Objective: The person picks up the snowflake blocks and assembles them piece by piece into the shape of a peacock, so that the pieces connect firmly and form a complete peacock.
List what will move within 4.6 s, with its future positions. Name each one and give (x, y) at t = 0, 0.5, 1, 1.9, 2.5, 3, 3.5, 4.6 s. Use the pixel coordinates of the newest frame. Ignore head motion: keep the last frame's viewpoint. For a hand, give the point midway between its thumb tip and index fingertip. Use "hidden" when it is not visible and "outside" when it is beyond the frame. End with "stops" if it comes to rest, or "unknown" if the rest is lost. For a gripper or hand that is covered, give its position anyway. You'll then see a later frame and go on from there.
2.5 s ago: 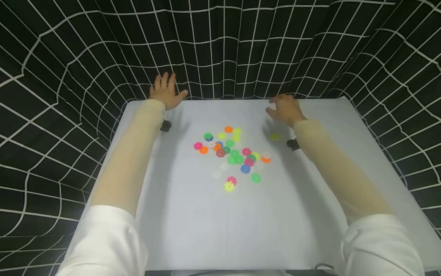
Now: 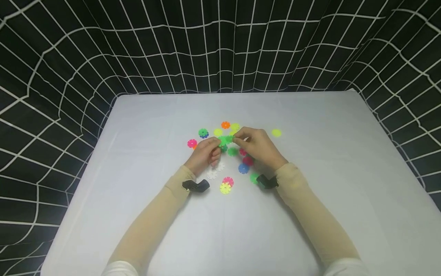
green snowflake block: (229, 140) (226, 140) (228, 139) (224, 136) stops
yellow snowflake block: (225, 188) (225, 188) (225, 188) (223, 186) (230, 148) (226, 140) stops
pink snowflake block: (228, 181) (228, 181) (228, 181) (227, 180) (238, 166) stops
right hand: (237, 141) (235, 143) (234, 147) (227, 188) (233, 152) (232, 143) (232, 146) (239, 165)

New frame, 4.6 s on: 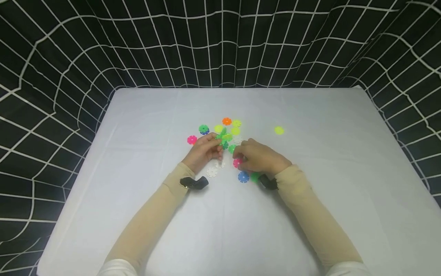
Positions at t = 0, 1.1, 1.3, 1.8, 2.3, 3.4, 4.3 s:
green snowflake block: (224, 132) (222, 131) (222, 130) (222, 131) (221, 130) (217, 126) (216, 129)
yellow snowflake block: (227, 137) (227, 135) (227, 134) (227, 135) (226, 134) (222, 130) (222, 130)
pink snowflake block: (237, 163) (236, 151) (231, 143) (229, 140) (226, 140) (225, 136) (226, 133)
white snowflake block: (220, 164) (220, 164) (220, 164) (220, 164) (220, 164) (221, 164) (228, 138)
right hand: (241, 164) (242, 152) (239, 145) (236, 142) (233, 145) (226, 165) (235, 141)

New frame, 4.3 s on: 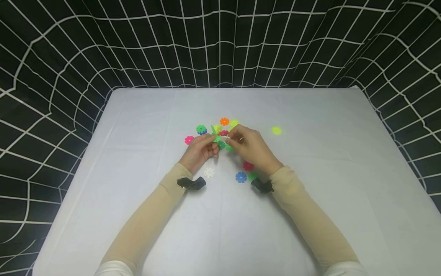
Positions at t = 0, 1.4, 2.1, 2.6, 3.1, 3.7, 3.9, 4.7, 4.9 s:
pink snowflake block: hidden hidden (242, 148) (240, 143) (226, 139) (225, 136) (224, 136) (223, 141) (223, 141)
left hand: (220, 140) (225, 149) (224, 142) (222, 141) (221, 139) (222, 140) (223, 140) (221, 146) (222, 147)
right hand: (232, 141) (235, 146) (246, 147) (242, 148) (233, 141) (231, 138) (231, 138) (230, 144) (230, 145)

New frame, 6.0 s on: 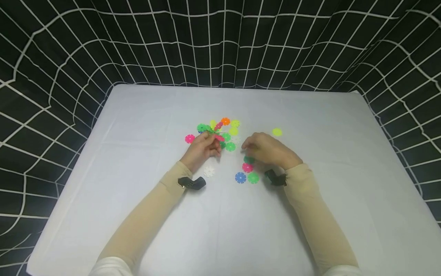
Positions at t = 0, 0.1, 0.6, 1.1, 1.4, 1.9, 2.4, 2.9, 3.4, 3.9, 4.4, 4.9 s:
dark green snowflake block: (248, 159) (248, 158) (233, 139) (233, 134) (232, 136) (233, 137) (225, 144) (223, 148) (222, 150) (223, 150) (226, 148) (230, 145)
green snowflake block: (231, 146) (231, 146) (231, 146) (231, 146) (231, 146) (231, 146) (231, 146) (231, 146) (231, 148) (238, 139) (234, 137) (234, 133)
right hand: (248, 152) (250, 156) (240, 140) (239, 136) (238, 137) (239, 139) (234, 142) (242, 145) (235, 149) (241, 138) (241, 134) (242, 132)

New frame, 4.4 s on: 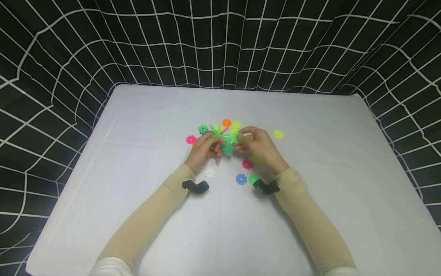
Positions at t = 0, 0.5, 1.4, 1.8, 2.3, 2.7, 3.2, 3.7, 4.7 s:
green snowflake block: (212, 129) (212, 132) (213, 133) (213, 131) (211, 128) (216, 129) stops
yellow snowflake block: (218, 127) (217, 129) (219, 130) (218, 130) (218, 127) (222, 130) (225, 134) stops
pink snowflake block: (225, 130) (223, 130) (226, 132) (224, 131) (224, 129) (227, 134) (229, 138) (228, 141) (226, 139)
white snowflake block: (225, 136) (226, 137) (228, 139) (226, 137) (224, 136) (225, 140) (227, 144) (227, 147) (222, 144)
pink snowflake block: (223, 141) (225, 142) (226, 144) (223, 144) (222, 144) (221, 144) (222, 148) (221, 149) (215, 147)
dark green snowflake block: (227, 149) (232, 146) (231, 149) (229, 149) (225, 147) (224, 151) (224, 156) (221, 157) (215, 154)
green snowflake block: (235, 138) (235, 134) (235, 137) (234, 136) (233, 136) (233, 142) (235, 148) (233, 152) (226, 151)
pink snowflake block: (247, 164) (247, 164) (247, 164) (247, 164) (247, 163) (247, 153) (240, 137) (237, 140) (233, 140)
right hand: (242, 135) (244, 133) (242, 136) (239, 136) (246, 162) (248, 155) (246, 133) (243, 136) (259, 159)

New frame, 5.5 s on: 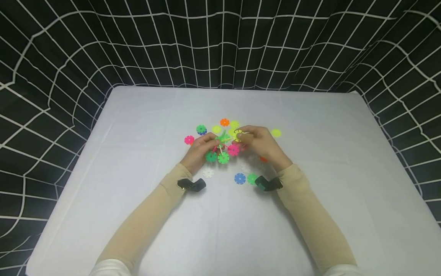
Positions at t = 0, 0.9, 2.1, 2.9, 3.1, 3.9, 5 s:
green snowflake block: (220, 140) (221, 142) (220, 142) (223, 148) (223, 148) (219, 140) (208, 132)
green snowflake block: (224, 135) (225, 138) (225, 137) (225, 139) (225, 139) (222, 135) (203, 130)
yellow snowflake block: (228, 139) (228, 143) (226, 142) (229, 151) (229, 151) (226, 140) (206, 125)
pink snowflake block: (228, 146) (228, 149) hidden hidden hidden hidden (212, 125)
white snowflake block: (220, 150) (222, 152) (219, 151) (220, 157) (220, 157) (219, 148) (218, 128)
pink snowflake block: (214, 150) (215, 152) (213, 150) hidden hidden (212, 149) (219, 135)
dark green snowflake block: (211, 157) (212, 158) (208, 157) (208, 161) (208, 161) (210, 156) (226, 137)
green snowflake block: (223, 158) (224, 160) (219, 160) (218, 166) (218, 167) (221, 158) (225, 125)
pink snowflake block: (234, 150) (235, 152) (230, 154) (231, 163) (231, 163) (231, 150) (214, 116)
yellow snowflake block: (238, 136) (234, 140) (235, 142) (238, 153) (237, 153) (232, 137) (203, 118)
white snowflake block: hidden hidden (263, 138) (235, 139) (234, 139) (225, 125) (197, 127)
white snowflake block: hidden hidden (254, 159) hidden hidden hidden (244, 137)
left hand: (224, 143) (226, 145) (223, 144) (227, 150) (227, 151) (222, 142) (218, 134)
right hand: (242, 134) (238, 138) (265, 138) (241, 135) (240, 137) (252, 141) (247, 139)

